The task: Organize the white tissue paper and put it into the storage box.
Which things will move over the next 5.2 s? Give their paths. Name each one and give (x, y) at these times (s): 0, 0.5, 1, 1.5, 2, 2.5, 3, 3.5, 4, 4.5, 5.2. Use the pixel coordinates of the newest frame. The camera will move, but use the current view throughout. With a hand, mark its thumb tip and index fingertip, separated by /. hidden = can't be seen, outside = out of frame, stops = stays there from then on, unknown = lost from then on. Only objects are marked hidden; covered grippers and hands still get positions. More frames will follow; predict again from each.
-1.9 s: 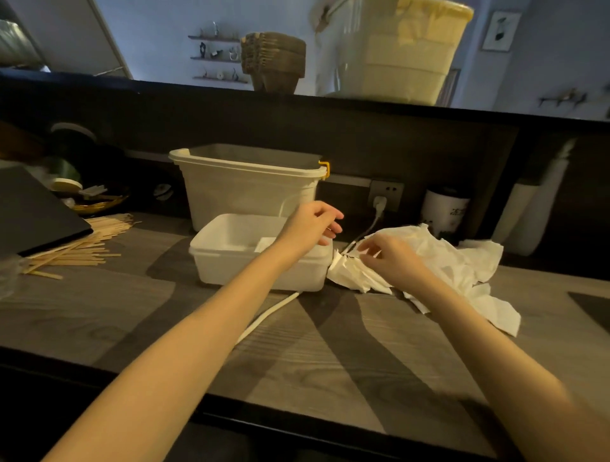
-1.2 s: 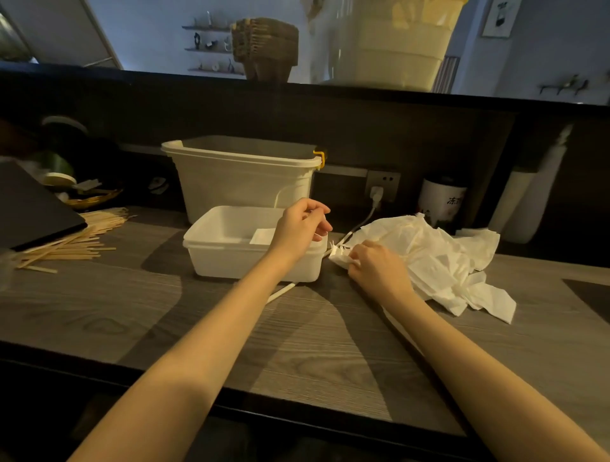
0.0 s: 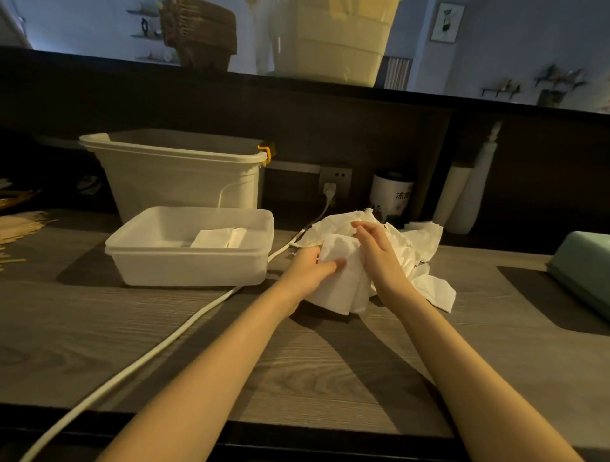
stack of folded white tissues: (340, 274) (326, 262) (328, 270) (334, 265) (336, 270) (336, 274) (337, 276) (338, 271) (326, 262) (318, 261) (316, 257)
white tissue sheet: hidden hidden hidden hidden hidden hidden hidden hidden hidden (368, 273) (374, 223)
left hand: (346, 256)/(339, 248) (319, 243)/(317, 239) (326, 250)/(324, 241) (309, 249)/(312, 249) (320, 244)/(325, 242) (338, 261)/(330, 248) (341, 262)/(333, 245) (342, 268)/(338, 260) (328, 249)/(323, 249) (310, 243)/(305, 245) (306, 247)/(299, 245)
right hand: (357, 226)/(351, 220) (341, 239)/(345, 229) (339, 244)/(346, 224) (359, 233)/(351, 229) (342, 241)/(346, 238) (343, 244)/(353, 238) (343, 244)/(344, 248) (351, 233)/(351, 246) (365, 224)/(356, 236) (367, 281)/(365, 254) (387, 217)/(383, 219)

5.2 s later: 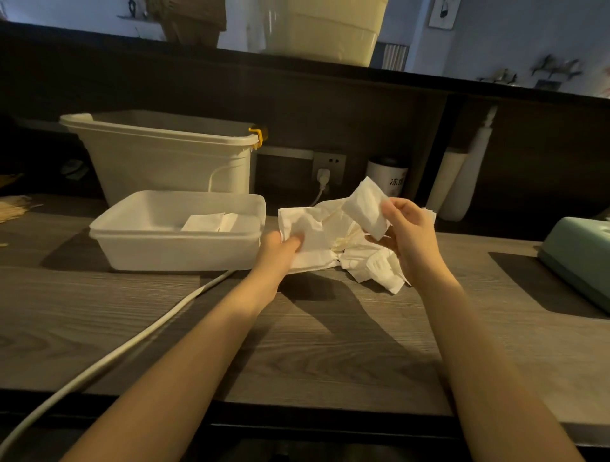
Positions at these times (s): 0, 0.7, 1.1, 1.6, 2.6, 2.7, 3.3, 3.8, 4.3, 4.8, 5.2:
stack of folded white tissues: (308, 239) (325, 262) (310, 250) (320, 247) (301, 239) (302, 240) (301, 241) (306, 235) (328, 246) (336, 263) (345, 266)
white tissue sheet: (368, 207) (331, 217) (312, 242) (322, 242) hidden hidden hidden hidden hidden hidden hidden
white tissue sheet: hidden hidden hidden hidden hidden hidden (346, 234) (363, 228) (357, 258) (346, 260) (349, 261)
left hand: (299, 231)/(291, 230) (310, 239)/(311, 243) (294, 222)/(304, 235) (324, 249)/(313, 233) (296, 227)/(289, 225) (295, 227)/(289, 224) (294, 228)/(290, 228) (299, 217)/(297, 219) (332, 224)/(331, 224) (339, 227)/(345, 236) (361, 262)/(357, 246)
right hand: (381, 200)/(376, 202) (355, 206)/(352, 205) (328, 244)/(325, 242) (337, 224)/(339, 208) (350, 239)/(350, 226) (350, 240)/(349, 224) (344, 221)/(346, 216) (386, 192)/(382, 194) (358, 210)/(350, 213) (347, 214)/(345, 211) (342, 218)/(341, 215)

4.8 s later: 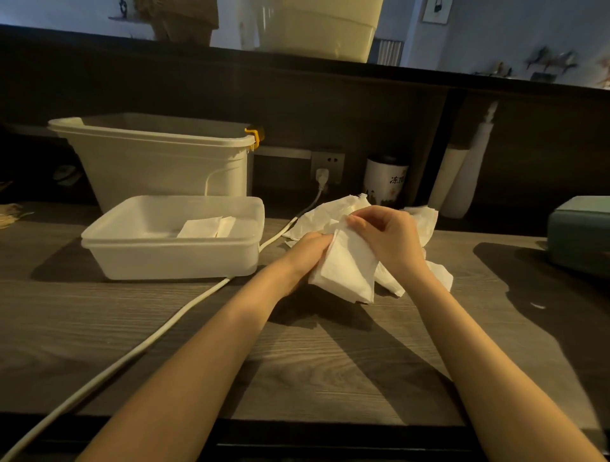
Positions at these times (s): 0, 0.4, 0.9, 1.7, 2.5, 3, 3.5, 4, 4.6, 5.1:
stack of folded white tissues: (338, 267) (348, 270) (315, 232) (312, 234) (341, 249) (322, 236) (315, 235) (309, 231) (309, 234) (334, 253)
white tissue sheet: hidden hidden (355, 273) (375, 227) (347, 242) hidden hidden hidden hidden hidden
white tissue sheet: hidden hidden hidden hidden hidden hidden (365, 264) (367, 273) (361, 238) (351, 241)
left hand: (341, 230)/(347, 239) (364, 265)/(359, 248) (319, 230)/(307, 215) (323, 237)/(308, 221) (350, 242)/(344, 231) (320, 237)/(312, 221) (311, 235)/(300, 221) (305, 231)/(294, 216) (305, 233)/(294, 218) (331, 238)/(335, 232)
right hand: (348, 215)/(346, 213) (343, 220)/(341, 216) (366, 226)/(369, 224) (377, 215)/(374, 199) (355, 221)/(354, 220) (361, 263)/(368, 250) (371, 249)/(364, 237) (368, 257)/(354, 247) (366, 227)/(368, 225) (348, 231)/(363, 212)

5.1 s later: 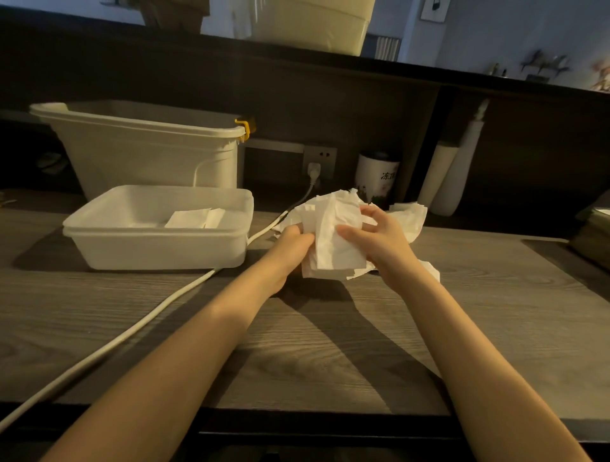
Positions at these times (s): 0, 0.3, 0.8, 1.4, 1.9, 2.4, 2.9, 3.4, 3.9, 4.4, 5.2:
stack of folded white tissues: (322, 246) (333, 245) (301, 223) (301, 224) (300, 226) (304, 229) (303, 231) (294, 226) (323, 246) (327, 245) (310, 221)
white tissue sheet: hidden hidden (349, 254) (349, 255) (357, 238) (369, 234) (347, 275) (351, 250) (333, 237) (331, 239) hidden
left hand: (319, 232)/(323, 225) (337, 229)/(324, 224) (301, 222)/(288, 207) (299, 224)/(287, 211) (286, 211)/(284, 213) (292, 214)/(286, 216) (291, 215)/(287, 216) (282, 211)/(281, 215) (307, 221)/(312, 223) (307, 217)/(314, 222) (305, 222)/(295, 208)
right hand: (336, 224)/(351, 206) (334, 228)/(354, 209) (352, 240)/(352, 233) (365, 248)/(357, 240) (366, 216)/(363, 216) (382, 199)/(377, 202) (352, 252)/(351, 240) (356, 232)/(353, 229) (346, 220)/(338, 219) (345, 219)/(343, 218) (352, 226)/(352, 224)

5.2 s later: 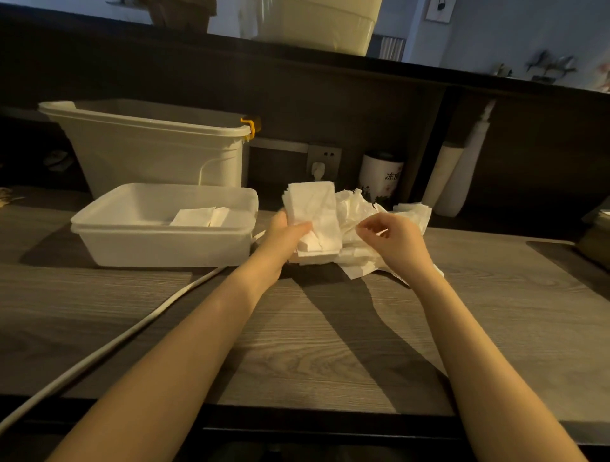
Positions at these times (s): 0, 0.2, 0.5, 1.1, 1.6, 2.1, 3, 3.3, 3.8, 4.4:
stack of folded white tissues: (315, 220) (301, 217) (302, 218) (316, 231) (317, 238) (312, 239) (338, 253) (337, 248) (337, 244) (305, 220)
white tissue sheet: (359, 260) (347, 257) (350, 256) (361, 210) (326, 231) (329, 229) (343, 245) (341, 243) (341, 240) hidden
left hand: (310, 221)/(299, 207) (296, 215)/(287, 204) (295, 216)/(287, 205) (310, 225)/(303, 216) (312, 216)/(309, 220) (306, 226)/(301, 225) (347, 237)/(338, 228) (346, 250)/(337, 226) (347, 257)/(339, 226) (312, 230)/(297, 207)
right hand: (357, 225)/(357, 224) (352, 255)/(349, 243) (355, 245)/(353, 240) (360, 209)/(361, 203) (333, 228)/(330, 223) (342, 220)/(342, 218) (357, 211)/(355, 212) (359, 211)/(356, 208) (349, 216)/(357, 200) (366, 240)/(366, 233)

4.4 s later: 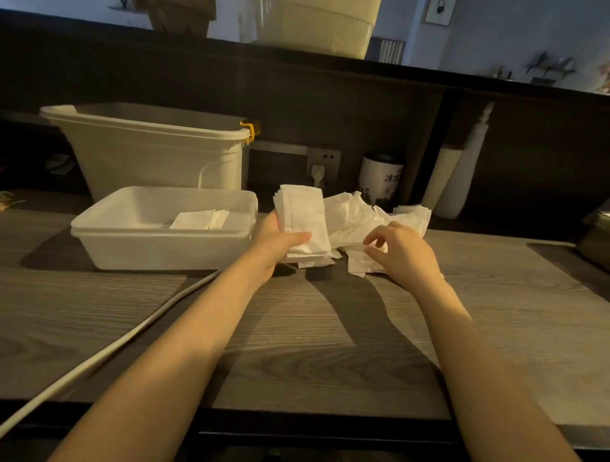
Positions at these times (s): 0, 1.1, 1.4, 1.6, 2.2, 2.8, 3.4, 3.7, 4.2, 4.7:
stack of folded white tissues: (304, 223) (305, 224) (314, 237) (311, 226) (317, 261) (324, 275) (324, 259) (319, 248) (331, 242) (329, 245)
white tissue sheet: (363, 260) (368, 247) (346, 248) (334, 252) (331, 256) (331, 268) (329, 252) hidden hidden hidden
white tissue sheet: hidden (379, 257) (372, 256) (368, 262) (369, 271) (367, 272) (376, 300) (376, 300) (376, 300) (372, 295)
left hand: (311, 233)/(297, 209) (307, 230)/(291, 210) (323, 230)/(312, 221) (311, 230)/(302, 216) (315, 248)/(320, 235) (348, 245)/(344, 245) (326, 254)/(316, 239) (320, 246)/(308, 231) (328, 239)/(318, 225) (327, 240)/(316, 226)
right hand: (366, 243)/(366, 235) (387, 200)/(377, 201) (365, 205)/(357, 209) (364, 211)/(358, 217) (356, 215)/(348, 222) (352, 220)/(347, 223) (362, 227)/(365, 235) (359, 261)/(351, 243) (368, 301)/(365, 296) (380, 316)/(379, 311)

